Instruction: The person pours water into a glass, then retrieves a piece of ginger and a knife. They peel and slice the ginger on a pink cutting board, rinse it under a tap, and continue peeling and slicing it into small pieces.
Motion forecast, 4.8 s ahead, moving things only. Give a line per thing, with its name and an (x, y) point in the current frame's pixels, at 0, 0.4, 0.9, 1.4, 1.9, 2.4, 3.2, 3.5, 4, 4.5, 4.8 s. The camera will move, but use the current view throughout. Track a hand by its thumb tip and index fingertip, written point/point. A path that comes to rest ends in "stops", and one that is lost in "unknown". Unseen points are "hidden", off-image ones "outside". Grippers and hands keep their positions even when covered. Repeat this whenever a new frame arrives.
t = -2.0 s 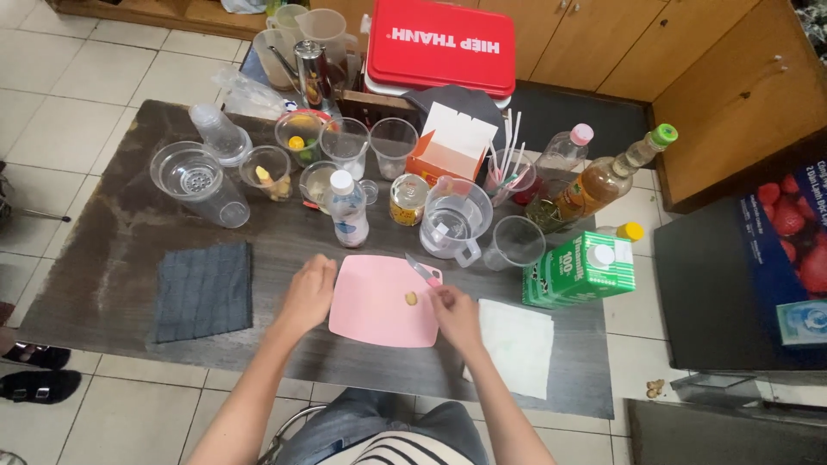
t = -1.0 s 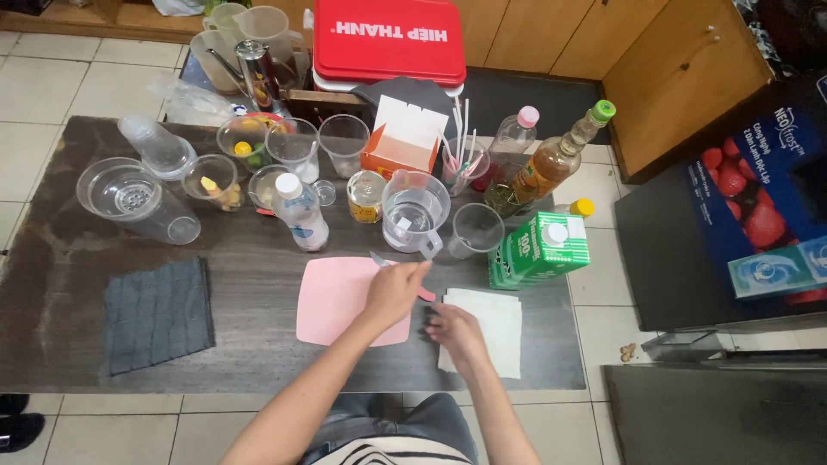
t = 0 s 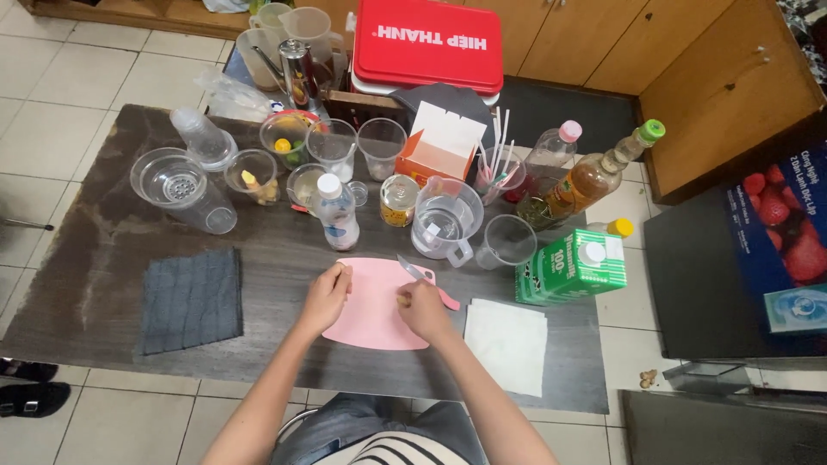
white folded cloth: (507, 345) (507, 345) (507, 345) (510, 352) (487, 357) (393, 277) (339, 270) (390, 287) (477, 342) (504, 339) (501, 333)
left hand: (348, 268)/(350, 288) (425, 288)/(429, 297) (466, 295)/(469, 292) (496, 341)/(489, 320) (488, 355)/(502, 330) (397, 297)/(394, 278) (337, 290)/(336, 275) (388, 266)/(378, 257) (472, 335)/(473, 307) (487, 376)/(492, 355) (476, 370)/(484, 364)
right hand: (403, 308)/(399, 296) (408, 301)/(404, 291) (461, 302)/(452, 307) (579, 338)/(569, 351) (583, 294)/(576, 322) (425, 303)/(425, 285) (420, 302)/(426, 283) (428, 283)/(423, 291) (510, 347)/(512, 355) (529, 359)/(541, 372) (531, 349)/(531, 362)

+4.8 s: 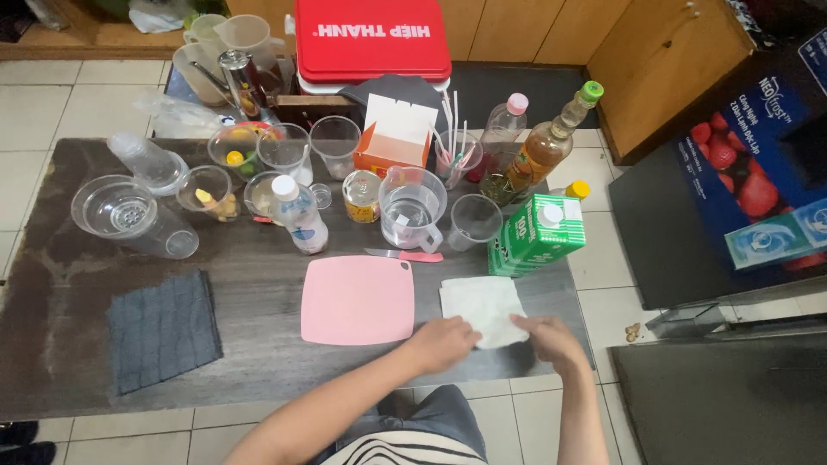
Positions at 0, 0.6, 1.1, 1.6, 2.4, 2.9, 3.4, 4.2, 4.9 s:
white folded cloth: (483, 310) (495, 283) (466, 316) (464, 315) (464, 315) hidden hidden hidden hidden
larger ginger piece: hidden hidden hidden (431, 314) outside outside outside outside outside
left hand: (463, 349)/(470, 342) (453, 275)/(469, 271) (447, 343)/(450, 334) (391, 305)/(396, 298) outside outside outside outside outside
right hand: (513, 319)/(515, 332) (526, 279)/(526, 302) (517, 312)/(518, 314) (418, 306)/(404, 291) outside outside outside outside outside

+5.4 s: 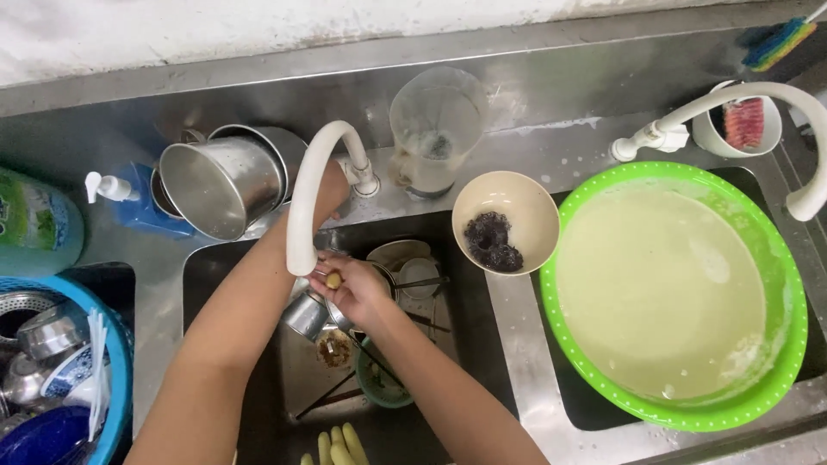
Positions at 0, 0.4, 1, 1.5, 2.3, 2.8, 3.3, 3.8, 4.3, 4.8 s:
larger ginger piece: (333, 279) (336, 269) (331, 270) hidden hidden hidden (456, 397) outside outside hidden
left hand: (329, 184)/(321, 175) (336, 179)/(329, 175) (344, 179)/(337, 176) (366, 207)/(353, 199) (287, 341)/(292, 335) (326, 347)/(325, 322) (403, 375)/(405, 343) outside outside outside
right hand: (328, 258)/(319, 254) (329, 245)/(326, 248) (320, 250)/(313, 251) (339, 257)/(331, 256) (440, 356)/(440, 367) (411, 332)/(422, 350) (471, 344)/(443, 382) outside outside outside

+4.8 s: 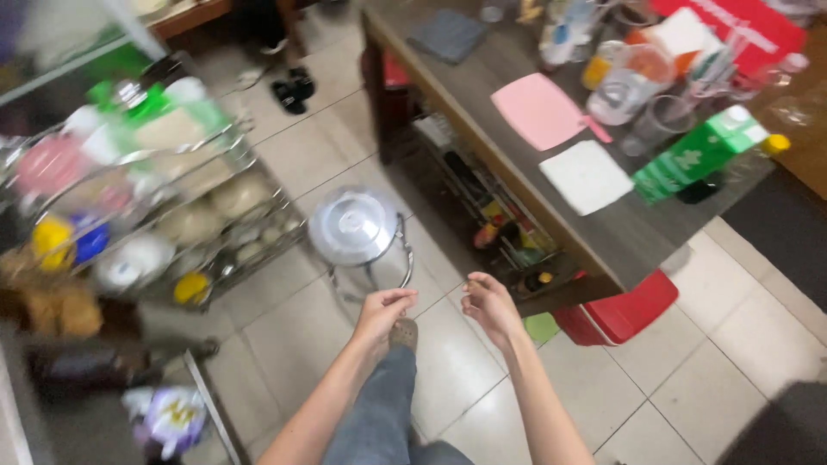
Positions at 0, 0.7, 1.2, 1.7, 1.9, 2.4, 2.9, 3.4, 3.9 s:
left hand: (415, 299)/(415, 293) (511, 137)/(506, 134) (535, 102)/(543, 96) (539, 91)/(549, 91) (545, 86)/(559, 86) (578, 89)/(586, 96) (580, 93)/(583, 96) (568, 84)/(570, 86) (544, 82)/(555, 77)
right hand: (467, 291)/(469, 277) (547, 141)/(546, 148) (583, 111)/(588, 106) (588, 131)/(594, 118) (586, 129)/(591, 122) (573, 135)/(587, 132) (574, 134)/(577, 159) (568, 133)/(582, 136) (566, 111)/(577, 106)

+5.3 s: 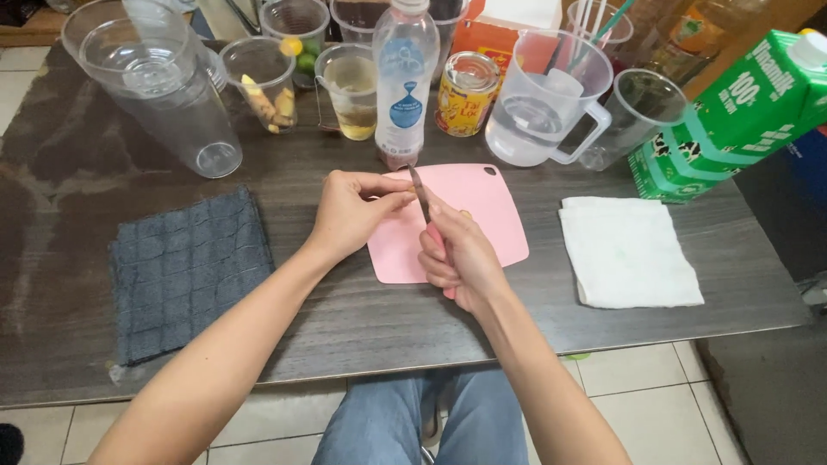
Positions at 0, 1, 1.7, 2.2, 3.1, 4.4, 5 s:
left hand: (411, 197)/(413, 177) (412, 199)/(410, 178) (416, 199)/(412, 179) (417, 197)/(412, 178) (420, 189)/(415, 175) (412, 194)/(398, 183) (404, 182)/(396, 168)

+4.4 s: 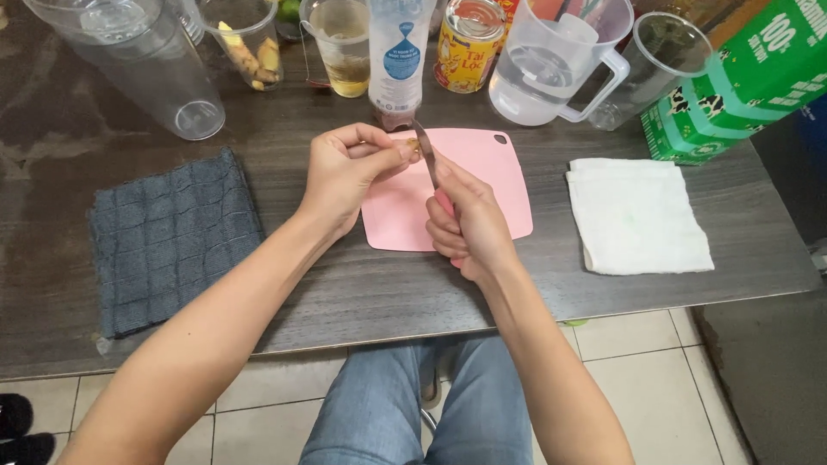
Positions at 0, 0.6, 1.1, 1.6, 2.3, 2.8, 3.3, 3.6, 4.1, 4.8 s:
pink-handled knife: (437, 186) (441, 182) (437, 186) (443, 185) (433, 186) (425, 177) (419, 163) stops
smaller ginger piece: (413, 147) (406, 134) (399, 131) (404, 131) (409, 130) (417, 137) (414, 139) (415, 141) stops
left hand: (412, 153)/(397, 141) (403, 140)/(394, 125) (395, 136)/(405, 117) (396, 135)/(406, 122) (407, 134)/(412, 123) (413, 143)/(414, 128) (408, 139)/(414, 131) (409, 140)/(414, 132) (409, 143)/(415, 133) (416, 140)/(417, 134)
right hand: (441, 165)/(419, 140) (445, 161)/(421, 140) (437, 163)/(418, 145) (445, 168)/(436, 129) (436, 168)/(416, 133) (434, 172)/(425, 130) (428, 173)/(418, 136) (431, 177)/(422, 142) (427, 169)/(417, 138) (424, 175)/(421, 137)

